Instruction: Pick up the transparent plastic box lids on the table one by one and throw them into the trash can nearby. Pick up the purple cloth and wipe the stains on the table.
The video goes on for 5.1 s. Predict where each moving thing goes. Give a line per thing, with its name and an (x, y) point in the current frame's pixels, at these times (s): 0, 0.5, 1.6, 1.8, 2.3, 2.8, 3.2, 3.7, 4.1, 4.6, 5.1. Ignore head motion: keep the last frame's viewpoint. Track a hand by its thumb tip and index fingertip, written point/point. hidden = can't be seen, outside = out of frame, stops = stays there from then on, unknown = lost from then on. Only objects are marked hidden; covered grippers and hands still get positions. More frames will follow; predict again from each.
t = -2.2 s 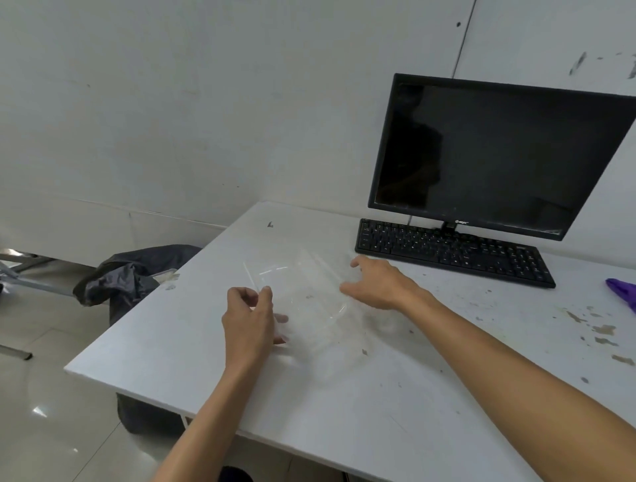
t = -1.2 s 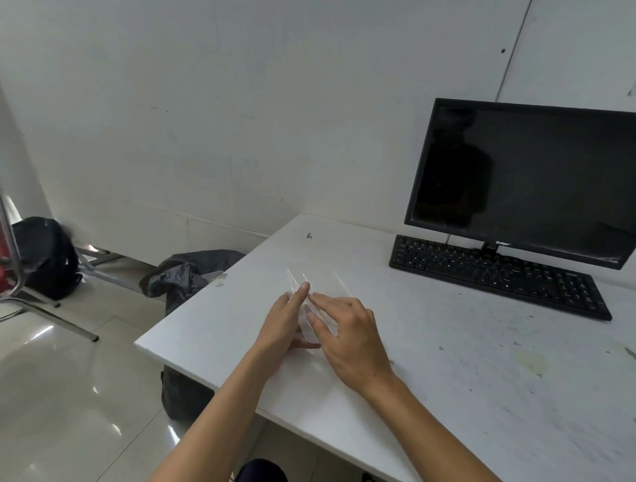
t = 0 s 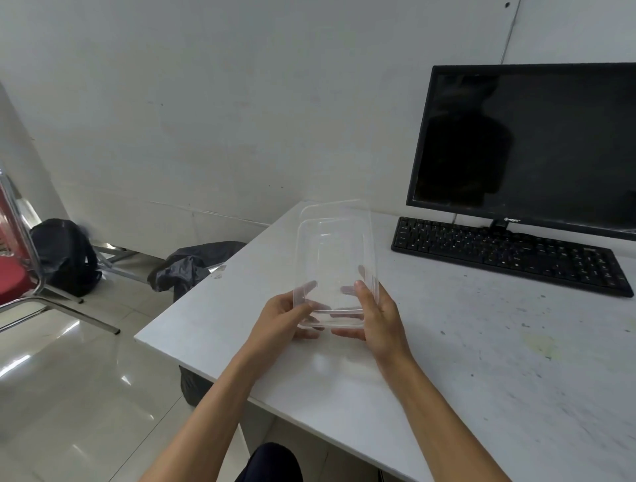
transparent plastic box lids: (335, 264) (341, 268) (318, 258) (297, 236) (218, 213) (212, 269) (217, 272) (208, 266) hidden hidden hidden
left hand: (318, 302)/(325, 291) (306, 280)/(318, 280) (283, 271)/(294, 279) (217, 250)/(227, 251) (198, 254)/(167, 256) (181, 261)/(184, 252) (200, 256)/(180, 257) (229, 229)/(229, 232) (396, 247)/(396, 246) outside outside
right hand: (357, 282)/(355, 270) (370, 281)/(375, 262) (341, 287)/(342, 277) (332, 254)/(326, 252) (232, 206)/(240, 199) (213, 257)/(215, 260) (218, 257)/(221, 256) (251, 225)/(246, 221) (431, 258)/(421, 248) outside outside

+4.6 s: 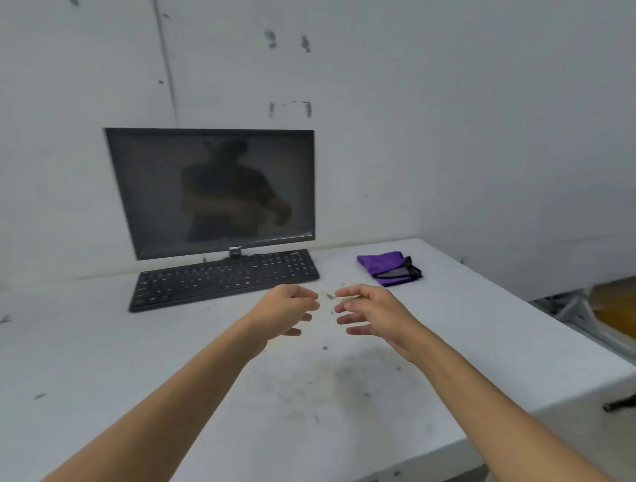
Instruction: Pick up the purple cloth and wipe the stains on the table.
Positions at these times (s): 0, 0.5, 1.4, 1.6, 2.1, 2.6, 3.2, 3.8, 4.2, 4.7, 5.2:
purple cloth with black trim: (390, 267) (385, 264) (385, 260) (380, 284) (317, 296) (313, 291) (303, 315) (312, 330) (394, 338) (425, 353) (401, 312)
left hand: (316, 299)/(318, 295) (355, 290)/(356, 286) (364, 257)/(341, 258) (368, 256)/(349, 267) (301, 293)/(300, 275) (256, 282)/(254, 270) (248, 294)/(284, 287) (294, 291)/(293, 290) (333, 311)/(335, 304) (369, 343)/(370, 336) (377, 358)/(350, 320)
right hand: (347, 304)/(336, 297) (393, 272)/(384, 266) (393, 239)/(387, 241) (391, 258)/(384, 260) (327, 257)/(314, 269) (301, 218)/(286, 228) (291, 277)/(262, 271) (317, 290)/(311, 299) (389, 311)/(395, 323) (386, 371)/(401, 363) (373, 314)/(380, 299)

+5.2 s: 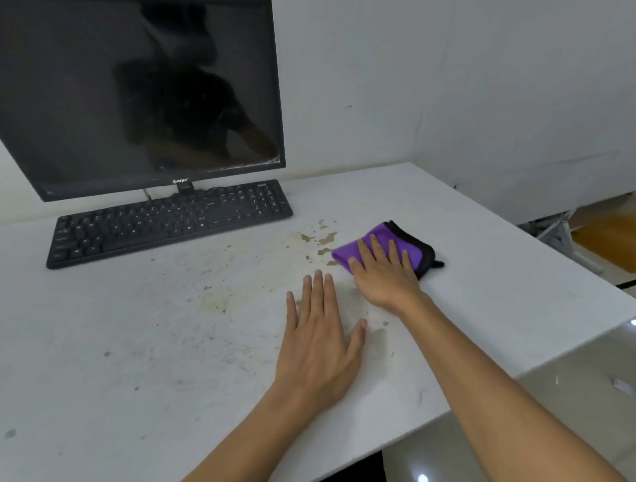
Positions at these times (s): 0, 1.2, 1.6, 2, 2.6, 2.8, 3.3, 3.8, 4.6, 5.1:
purple cloth with black trim: (388, 251) (337, 239) (340, 284) (198, 346) (246, 325) (207, 295) (306, 300) (345, 244) (307, 247) (412, 281)
left hand: (359, 316)/(325, 270) (317, 349)/(284, 299) (223, 394)/(199, 330) (136, 373)/(132, 318) (164, 345)/(142, 308) (160, 345)/(150, 300) (232, 319)/(215, 285) (273, 318)/(245, 284) (311, 286)/(279, 260) (330, 301)/(307, 270)
right hand: (354, 257)/(364, 237) (321, 246)/(319, 225) (329, 295)/(312, 267) (163, 391)/(150, 339) (212, 343)/(216, 302) (171, 318)/(168, 286) (277, 313)/(281, 278) (321, 249)/(324, 231) (280, 252)/(283, 232) (382, 288)/(384, 262)

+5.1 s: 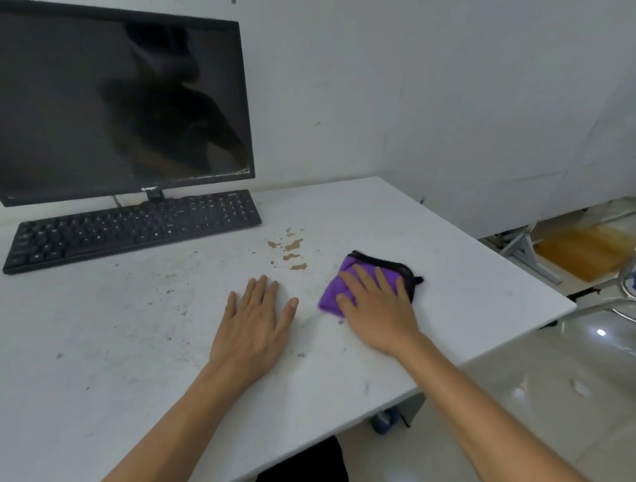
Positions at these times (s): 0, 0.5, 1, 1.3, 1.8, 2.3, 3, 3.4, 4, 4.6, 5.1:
purple cloth with black trim: (370, 285) (358, 254) (420, 293) (359, 251) (342, 273) (208, 339) (133, 335) (165, 277) (206, 351) (320, 286) (341, 223)
left hand: (289, 303)/(271, 276) (288, 301)/(275, 281) (289, 304)/(274, 281) (288, 303)/(273, 281) (198, 344)/(187, 311) (118, 367)/(113, 327) (73, 362)/(77, 322) (92, 355)/(83, 311) (201, 341)/(204, 321) (287, 256)/(293, 257) (310, 199)/(327, 209)
right hand: (341, 292)/(345, 269) (334, 259)/(338, 243) (393, 295)/(396, 272) (333, 256)/(341, 240) (313, 281)/(315, 258) (179, 366)/(167, 328) (97, 396)/(82, 349) (121, 300)/(129, 274) (180, 408)/(175, 378) (325, 269)/(322, 263) (364, 217)/(348, 208)

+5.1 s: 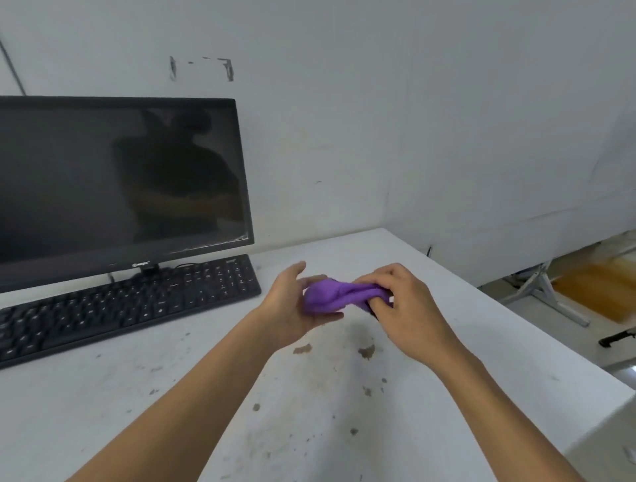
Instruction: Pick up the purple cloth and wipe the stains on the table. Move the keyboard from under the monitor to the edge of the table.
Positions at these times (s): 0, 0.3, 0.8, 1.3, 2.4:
purple cloth with black trim: (346, 295) (342, 254) (346, 260) stops
black keyboard: (124, 307) (124, 307) (124, 307) (139, 302) (147, 410)
left hand: (311, 272)/(329, 282) (331, 255)/(327, 239) (291, 289)/(300, 281) (76, 336)/(78, 318) outside
right hand: (371, 294)/(353, 284) (368, 264)/(351, 256) (331, 284)/(326, 269) (239, 303)/(241, 283) (265, 386)/(291, 357)

